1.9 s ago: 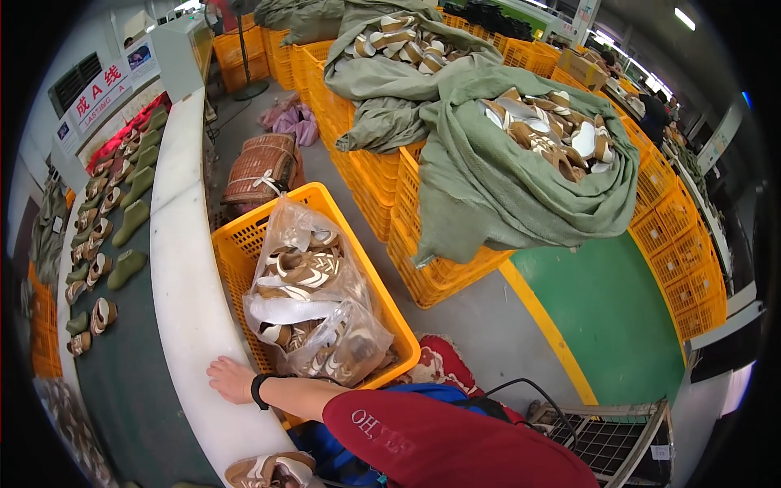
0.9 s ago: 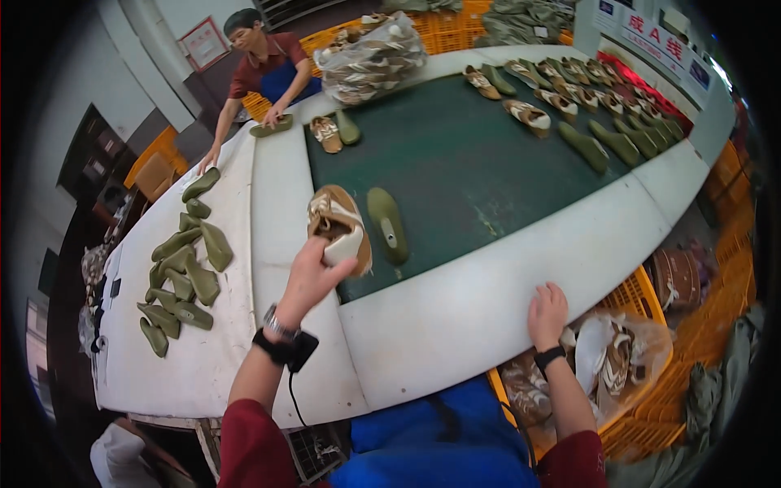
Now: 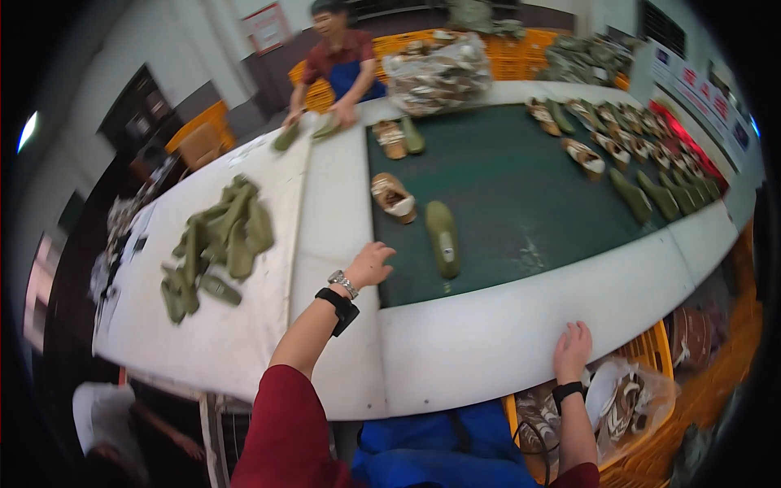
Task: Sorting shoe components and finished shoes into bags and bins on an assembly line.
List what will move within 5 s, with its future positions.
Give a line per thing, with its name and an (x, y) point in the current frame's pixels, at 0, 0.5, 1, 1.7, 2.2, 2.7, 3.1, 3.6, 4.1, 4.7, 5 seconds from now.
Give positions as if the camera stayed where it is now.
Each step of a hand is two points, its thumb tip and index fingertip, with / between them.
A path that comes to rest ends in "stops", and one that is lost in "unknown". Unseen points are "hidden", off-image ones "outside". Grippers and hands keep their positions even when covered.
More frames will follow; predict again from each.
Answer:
green shoe last: (220, 289) (220, 289) (220, 289) (220, 289) (220, 289) (220, 289) (224, 297) (324, 344) (370, 339) (372, 340) (379, 343)
clear plastic bag of sneaker uppers: (610, 409) (610, 409) (610, 409) (610, 409) (610, 409) (610, 409) (610, 409) (610, 409) (576, 414) (579, 418) (581, 424)
left hand: (389, 269)/(392, 253) (368, 410)/(345, 378) outside outside outside (237, 264)/(230, 252) (221, 295)/(217, 290) (318, 356)/(316, 337) (358, 353)/(362, 334) (361, 351)/(363, 332) (369, 356)/(372, 336)
right hand: (566, 338)/(572, 327) (573, 333)/(578, 322) (570, 333)/(575, 322) (570, 333)/(575, 322) (570, 333)/(576, 323) (576, 337)/(580, 327) (562, 350)/(567, 337) (543, 339)/(549, 330) (570, 443)/(576, 441) (560, 413)/(574, 405) (610, 436)/(622, 435)

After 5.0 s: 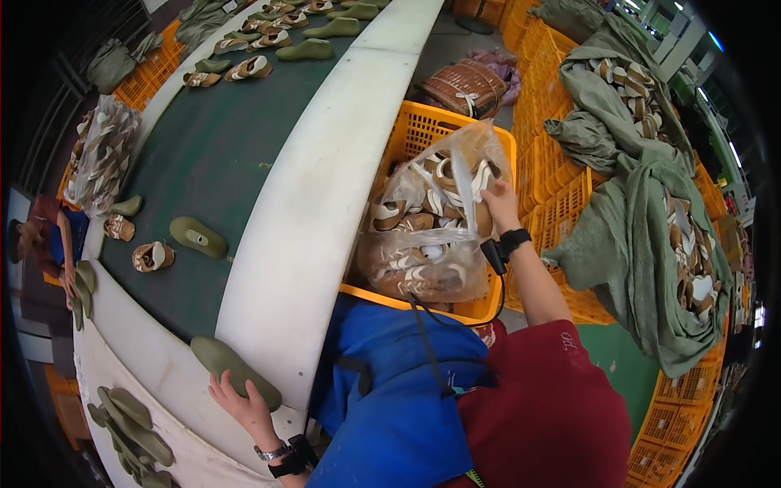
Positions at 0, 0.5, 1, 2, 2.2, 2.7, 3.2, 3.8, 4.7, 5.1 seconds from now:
green shoe last: (236, 372) (217, 375) (217, 375) (217, 375) (217, 375) (217, 375) (217, 375) (207, 372) (231, 372) (225, 366)
brown and white sneaker upper: (484, 195) (204, 331) (226, 349) (221, 360) (219, 357) (235, 358) (254, 356) (258, 323) (281, 277) (280, 278)
left hand: (244, 387)/(226, 374) (259, 352)/(243, 328) (245, 367)/(212, 365) (226, 383)/(217, 369) (232, 383)/(234, 376) (264, 379)/(231, 365) (249, 374)/(229, 360) (254, 367)/(222, 357) (256, 390)/(234, 379) (254, 383)/(230, 372)
right hand: (476, 194)/(486, 180) (271, 375)/(244, 360) (266, 353)/(238, 354) (249, 352)/(223, 353) (254, 343)/(221, 332) (253, 352)/(227, 347) (266, 355)/(238, 348) (264, 321)/(245, 316) (289, 277)/(271, 269) (290, 275)/(271, 269)

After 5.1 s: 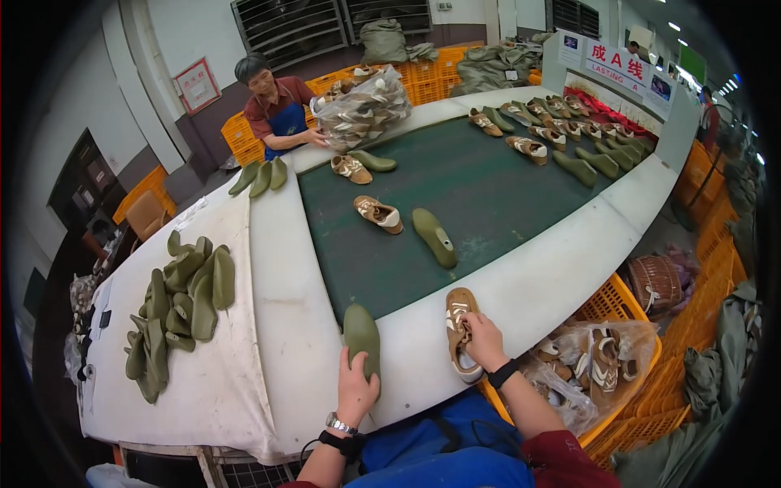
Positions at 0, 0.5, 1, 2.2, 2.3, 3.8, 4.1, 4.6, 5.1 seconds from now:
green shoe last: (361, 345) (363, 324) (352, 279) (374, 279) stops
brown and white sneaker upper: (464, 332) (464, 331) (465, 332) (434, 322) (432, 324) (319, 240) (328, 235) stops
left hand: (371, 376)/(365, 354) (369, 345)/(357, 319) (360, 294)/(348, 273) (449, 388)/(453, 370) (440, 388)/(445, 373) (326, 259)/(318, 246) (352, 290)/(347, 273) (396, 422)/(383, 394) (393, 422)/(381, 393)
right hand: (472, 336)/(465, 321) (471, 334)/(465, 320) (471, 338)/(465, 322) (442, 337)/(437, 313) (440, 342)/(435, 312) (503, 335)/(502, 323) (507, 329)/(507, 318) (505, 320)/(504, 310) (505, 317)/(504, 308)

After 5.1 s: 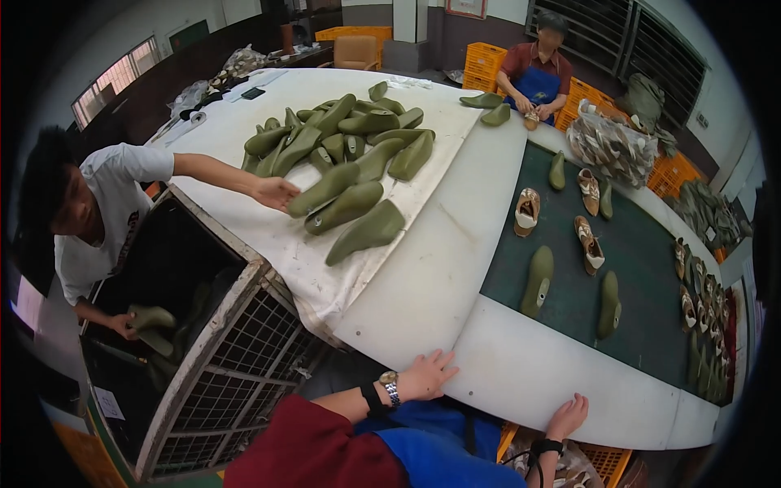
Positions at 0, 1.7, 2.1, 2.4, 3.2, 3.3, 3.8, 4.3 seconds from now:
left hand: (437, 395)/(457, 367) (429, 314)/(469, 288) (432, 314)/(469, 280) (419, 308)/(434, 275) (421, 314)/(449, 279) (422, 312)/(452, 276) (425, 314)/(449, 281) (425, 317)/(435, 290)
right hand: (573, 403)/(579, 397) (555, 386)/(559, 381) (562, 403)/(571, 398) unknown

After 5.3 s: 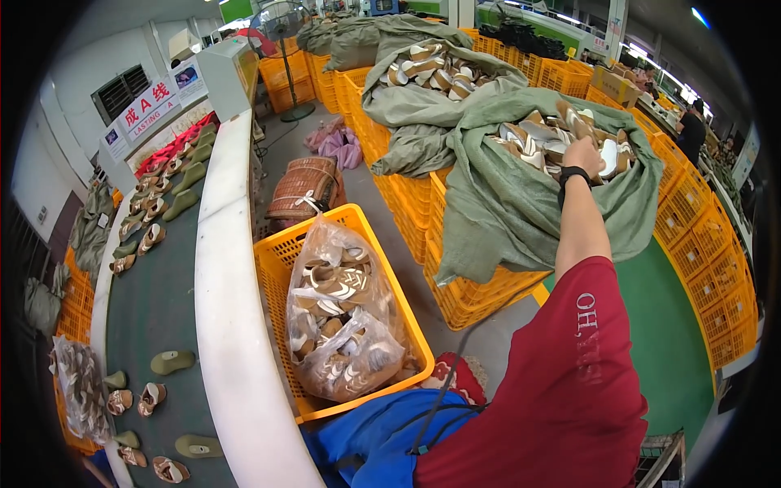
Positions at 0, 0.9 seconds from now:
right hand: (576, 142)/(578, 145) (540, 177)/(544, 174)

